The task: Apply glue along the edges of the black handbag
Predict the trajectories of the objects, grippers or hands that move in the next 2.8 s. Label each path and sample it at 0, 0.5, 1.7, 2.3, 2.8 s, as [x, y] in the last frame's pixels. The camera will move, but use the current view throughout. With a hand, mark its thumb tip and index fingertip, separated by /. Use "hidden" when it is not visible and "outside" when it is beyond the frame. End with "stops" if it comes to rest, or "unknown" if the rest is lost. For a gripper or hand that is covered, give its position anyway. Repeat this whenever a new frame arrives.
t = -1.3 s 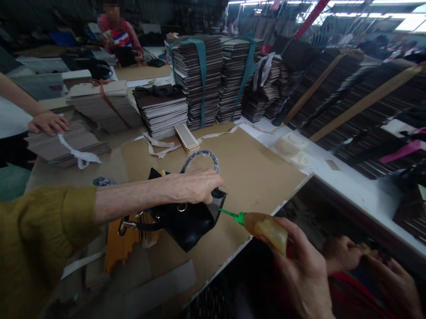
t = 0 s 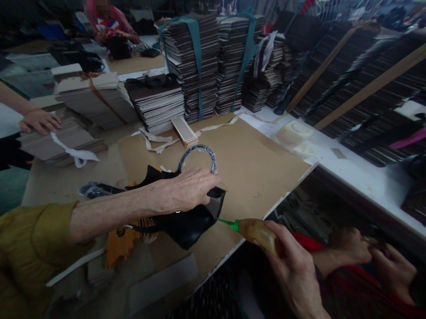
black handbag: [180, 215] [176, 220] [179, 229] stops
glue bottle with green nozzle: [257, 234] [254, 237] [255, 243] [251, 248] [258, 248]
left hand: [205, 197]/[211, 189] [198, 209]/[208, 200] [190, 213]/[198, 207] [189, 212]/[192, 203] [187, 212]/[188, 203]
right hand: [267, 242]/[265, 227] [260, 243]/[263, 228] [259, 249]/[263, 235] [255, 255]/[257, 239] [269, 259]/[267, 239]

